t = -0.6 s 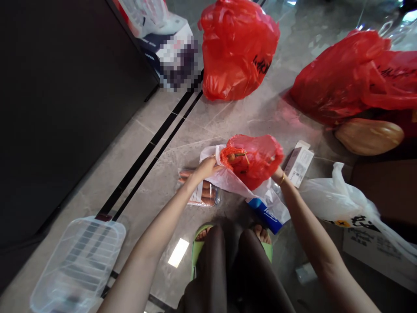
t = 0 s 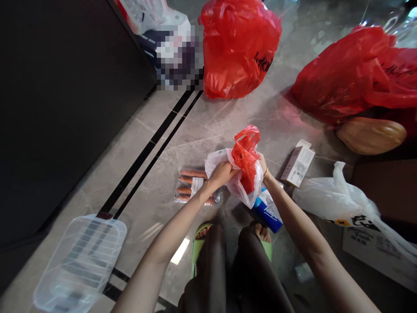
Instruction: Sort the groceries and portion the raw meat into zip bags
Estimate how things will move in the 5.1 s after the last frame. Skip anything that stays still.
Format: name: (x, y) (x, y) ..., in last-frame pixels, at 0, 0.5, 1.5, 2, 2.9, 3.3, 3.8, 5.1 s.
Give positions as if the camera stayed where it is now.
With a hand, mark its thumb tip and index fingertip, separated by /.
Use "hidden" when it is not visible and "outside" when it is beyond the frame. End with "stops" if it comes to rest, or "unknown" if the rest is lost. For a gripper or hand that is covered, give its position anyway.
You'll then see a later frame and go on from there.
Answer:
red plastic bag nested in a white bag: (241, 167) (257, 154) (252, 138) stops
long carrot: hidden hidden hidden (233, 189) (274, 149) (281, 143) (276, 190) hidden
left hand: (240, 169)/(236, 174) (236, 162)/(240, 160) (229, 159)/(221, 159) (216, 192)/(216, 195) (255, 160)/(249, 141) (257, 140)/(258, 142) (239, 163)/(232, 165) (214, 196)/(214, 185)
right hand: (246, 154)/(247, 159) (284, 137)/(284, 139) unknown

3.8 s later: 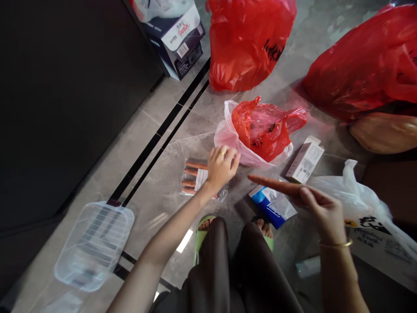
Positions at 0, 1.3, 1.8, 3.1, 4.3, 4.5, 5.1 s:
long carrot: (280, 186) hidden hidden hidden (226, 183) (230, 184) (256, 180)
left hand: (243, 158)/(236, 159) (217, 189)/(217, 178) (214, 184)/(212, 172) (218, 176)/(222, 165) (199, 178)/(199, 175) (193, 178)/(198, 175) (226, 186)/(218, 189)
right hand: (295, 189)/(292, 185) (226, 182)/(227, 182) (225, 182)/(227, 180) (223, 191)/(224, 190) (236, 186)/(234, 182) (237, 186)/(237, 182) (266, 178)/(264, 174)

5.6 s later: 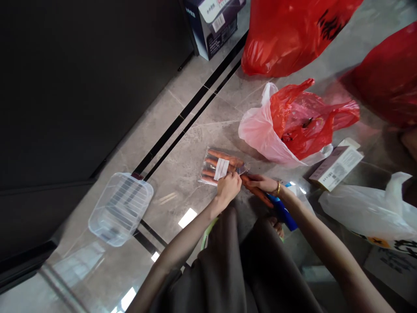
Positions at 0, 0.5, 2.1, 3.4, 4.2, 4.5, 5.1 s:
clear zip bag of carrots: (223, 169) (220, 168) (226, 172) (232, 173) (234, 175) (234, 180) (233, 186)
long carrot: (257, 191) (245, 177) hidden hidden hidden hidden hidden
left hand: (238, 176)/(236, 178) (236, 175)/(234, 177) (231, 169)/(225, 153) (211, 160)/(212, 166) (231, 165)/(232, 162) (230, 171)/(227, 176) (222, 182)/(221, 182)
right hand: (246, 183)/(246, 184) (244, 184)/(240, 174) (250, 169)/(249, 170) (255, 168)/(250, 168) (248, 163)/(245, 167) (250, 172)/(245, 174) (249, 184)/(245, 184)

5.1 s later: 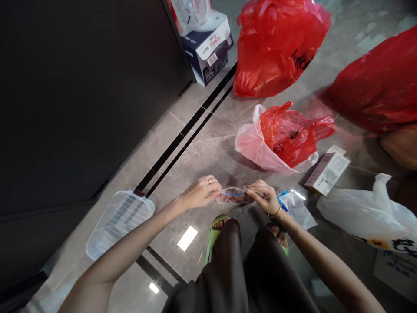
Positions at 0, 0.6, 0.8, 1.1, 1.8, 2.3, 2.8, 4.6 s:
clear zip bag of carrots: (233, 196) (240, 198) (240, 199) (238, 199) (243, 192) (235, 190) (233, 182) (239, 172)
left hand: (223, 193)/(221, 193) (234, 197)/(229, 195) (233, 198)/(231, 199) (236, 205)/(231, 205) (242, 200)/(242, 202) (228, 198)/(223, 196) (229, 185)/(225, 187) unknown
right hand: (248, 193)/(244, 194) (249, 196)/(245, 196) (248, 200)/(248, 200) (242, 206)/(247, 204) (250, 202)/(249, 202) (247, 195)/(244, 195) (235, 184)/(238, 186) (252, 160)/(256, 162)

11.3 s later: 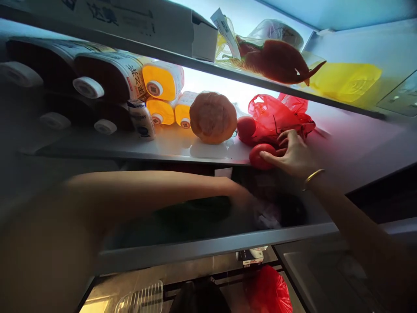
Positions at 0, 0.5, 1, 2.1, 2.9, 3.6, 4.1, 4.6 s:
red tomato: (263, 156) (256, 203) hidden hidden hidden hidden hidden hidden
red tomato: (246, 130) (246, 130) (246, 130) (249, 208) (240, 217) (242, 220) (249, 218) (249, 218)
pack of green vegetables with white label: (192, 215) (188, 212) (192, 208) (192, 191) (186, 214) (188, 217) stops
left hand: (244, 206)/(261, 209) (235, 203)/(236, 206) (235, 195)/(235, 198) (222, 208)/(230, 199) (223, 207)/(222, 195) (225, 231)/(246, 207) (257, 204)/(252, 182) (258, 206)/(248, 188)
right hand: (261, 154)/(277, 141) (256, 207)/(255, 185) unknown

